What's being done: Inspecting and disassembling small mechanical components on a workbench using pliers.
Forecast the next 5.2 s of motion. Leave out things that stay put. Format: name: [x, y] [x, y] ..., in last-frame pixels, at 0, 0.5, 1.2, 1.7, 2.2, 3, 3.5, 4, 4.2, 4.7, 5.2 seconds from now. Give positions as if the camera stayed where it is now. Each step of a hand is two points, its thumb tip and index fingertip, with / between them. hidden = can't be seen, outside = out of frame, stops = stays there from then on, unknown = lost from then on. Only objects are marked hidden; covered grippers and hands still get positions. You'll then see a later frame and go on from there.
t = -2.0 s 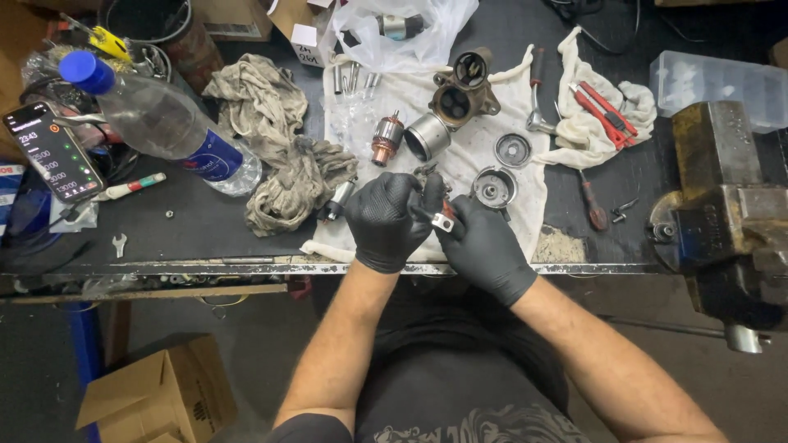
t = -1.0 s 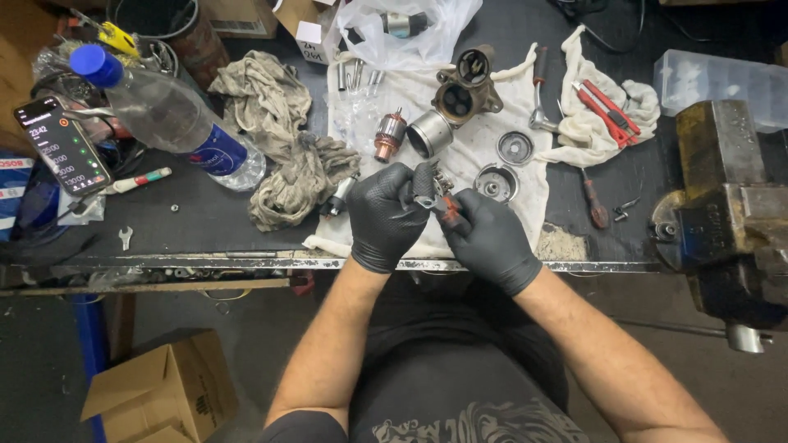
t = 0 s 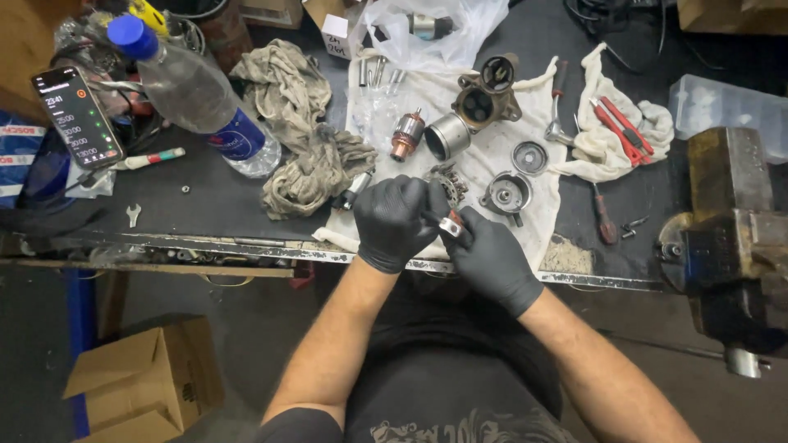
red and black handled cutting pliers: [456, 220] [435, 222] [424, 211] [459, 215] [462, 219] [454, 220] [447, 229] [438, 230] [434, 230] [427, 226] [423, 217]
brush holder assembly with metal terminal lug: [431, 220] [390, 209] [379, 201] [403, 203] [420, 205] [423, 210] [412, 228] [391, 239] [382, 242] [374, 243] [369, 244]
left hand: [429, 179]/[418, 200] [391, 178]/[393, 203] [386, 166]/[386, 182] [426, 161]/[428, 178] [445, 169]/[437, 189] [443, 172]/[429, 188] [423, 188]/[423, 202] [393, 236]/[399, 215] [386, 243]/[392, 216] [370, 230]/[378, 208] [342, 212]/[350, 204]
right hand: [451, 242]/[457, 234] [437, 232]/[446, 231] [421, 227]/[432, 219] [441, 230]/[452, 232] [442, 231]/[451, 239] [441, 237]/[455, 245] [434, 247]/[458, 254] [437, 248]/[438, 223] [434, 246]/[436, 228] [435, 231]/[460, 209] [434, 232]/[445, 214]

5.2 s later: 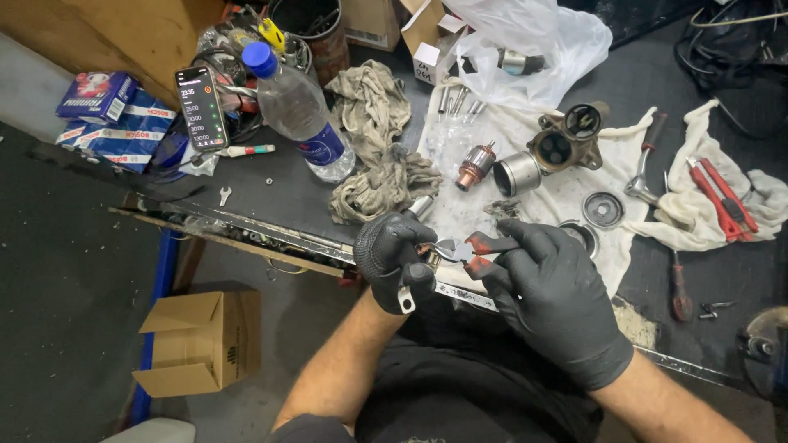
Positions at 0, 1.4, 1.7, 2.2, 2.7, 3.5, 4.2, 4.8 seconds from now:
red and black handled cutting pliers: [478, 255] [466, 235] [455, 231] [448, 225] [435, 229] stops
brush holder assembly with metal terminal lug: [420, 263] [413, 242] [402, 240] [398, 232] [382, 239] [386, 237] stops
left hand: [401, 228]/[409, 221] [408, 217]/[421, 224] [399, 216]/[410, 226] [386, 200]/[405, 220] [374, 205]/[391, 222] stops
right hand: [486, 272]/[501, 257] [477, 254]/[482, 213] [455, 236]/[483, 221] [447, 229]/[472, 215] [435, 236]/[467, 233] [440, 235]/[465, 234] [440, 236]/[465, 235] [440, 240]/[460, 214]

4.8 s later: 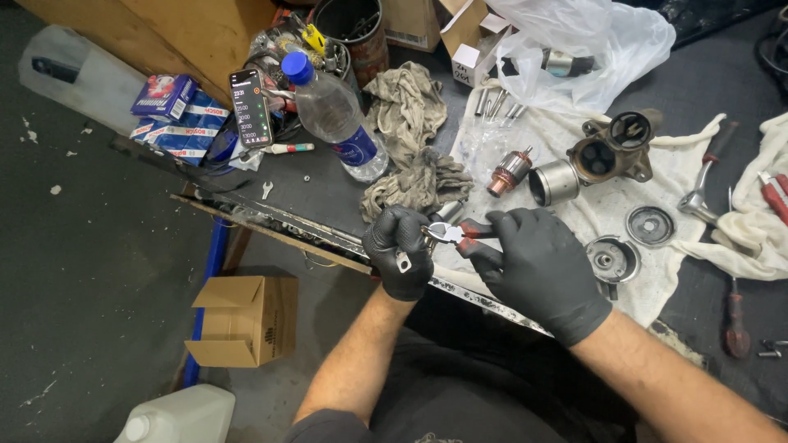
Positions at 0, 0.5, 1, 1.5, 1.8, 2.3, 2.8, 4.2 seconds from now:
right hand: [469, 246]/[493, 221] [472, 245]/[496, 230] [471, 245]/[500, 232] [463, 248]/[484, 244] [467, 250]/[489, 250] [463, 249]/[493, 252] [467, 249]/[493, 250] [461, 258]/[484, 255]

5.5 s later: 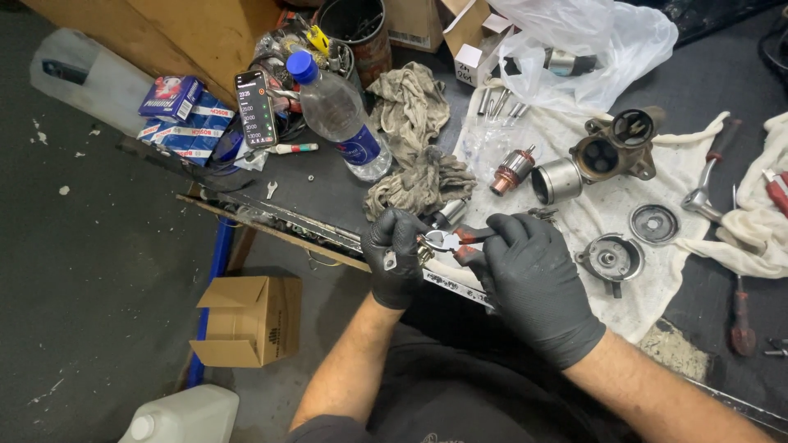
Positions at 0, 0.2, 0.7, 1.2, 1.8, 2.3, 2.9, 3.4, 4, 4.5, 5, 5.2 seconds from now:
red and black handled cutting pliers: [467, 245] [467, 246] [467, 247] [472, 249] [481, 253] [485, 253] [488, 251] [486, 251] [484, 252] [485, 256] [481, 258] [487, 253]
brush holder assembly with metal terminal lug: [412, 251] [413, 252] [413, 252] [420, 251] [426, 248] [435, 255] [438, 248] [434, 240] [439, 246] [433, 258] [412, 257] [412, 248]
left hand: [416, 213]/[426, 234] [412, 210]/[427, 233] [415, 212]/[426, 234] [422, 211]/[432, 235] [438, 198]/[445, 224] [448, 223]/[442, 234] [461, 226]/[448, 229] [454, 215]/[447, 221] [466, 237]/[450, 222] [446, 231]/[442, 218] [442, 218]/[453, 235] [441, 214]/[440, 224]
right hand: [473, 256]/[494, 251] [474, 255]/[494, 249] [475, 257]/[491, 248] [478, 258]/[501, 256] [483, 266]/[507, 261] [485, 267]/[508, 265] [491, 267]/[511, 265] [488, 269]/[508, 265] [488, 267]/[506, 266] [482, 273]/[506, 284] [490, 282]/[497, 266] [496, 279]/[501, 264]

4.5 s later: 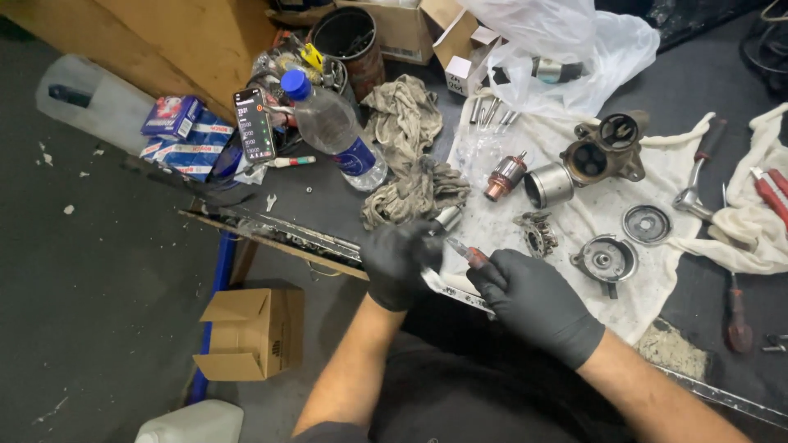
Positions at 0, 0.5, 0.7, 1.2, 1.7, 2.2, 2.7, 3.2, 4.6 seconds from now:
red and black handled cutting pliers: [477, 260] [474, 262] [479, 257] [476, 255] [474, 257] [473, 260] [470, 280] [470, 275] [469, 270]
brush holder assembly with metal terminal lug: [425, 263] [403, 263] [404, 254] [423, 249] [429, 250] [428, 254] [416, 290] [416, 283] [417, 279]
left hand: [436, 236]/[432, 223] [431, 224]/[442, 240] [431, 220]/[430, 230] [430, 207]/[435, 222] [437, 212]/[440, 227] [441, 221]/[438, 232] [427, 234]/[436, 240] [417, 235]/[424, 238] [404, 240]/[411, 242]
right hand: [474, 276]/[498, 286] [483, 285]/[490, 269] [489, 281]/[494, 267] [481, 277]/[488, 269] [480, 278]/[491, 272] [473, 277]/[491, 280] [465, 283]/[499, 276] [464, 282]/[500, 270] [465, 284]/[470, 255]

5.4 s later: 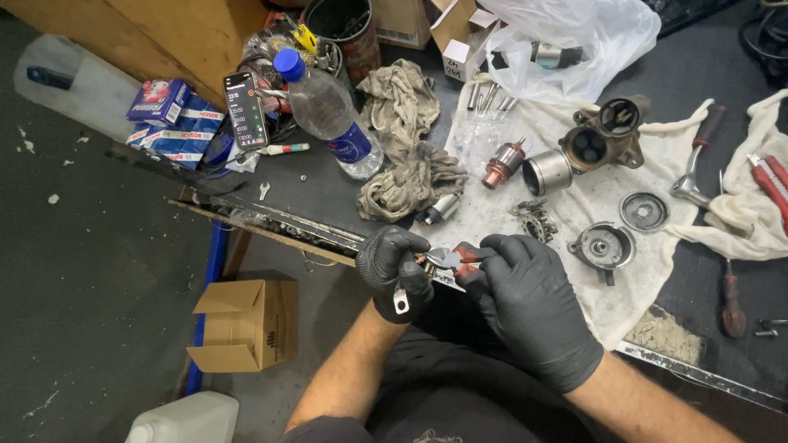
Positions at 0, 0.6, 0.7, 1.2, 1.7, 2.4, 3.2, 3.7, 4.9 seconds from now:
red and black handled cutting pliers: [468, 262] [467, 257] [468, 255] [466, 253] [463, 247] [457, 247] [468, 249] stops
brush holder assembly with metal terminal lug: [415, 271] [419, 259] [419, 258] [414, 252] [416, 241] [408, 238] [418, 245] [425, 247] [429, 241]
left hand: [424, 227]/[433, 231] [424, 241]/[433, 242] [424, 231]/[433, 241] [421, 219]/[431, 235] [456, 241]/[409, 216] [444, 211]/[430, 204] [446, 225]/[439, 234] [447, 220]/[442, 227] [454, 216]/[441, 223]
right hand: [462, 271]/[468, 249] [457, 266]/[474, 245] [458, 260]/[478, 251] [453, 258]/[472, 250] [462, 257]/[475, 250] [458, 255]/[470, 251] [464, 252]/[480, 242] [464, 263]/[481, 263] [463, 264]/[481, 272]

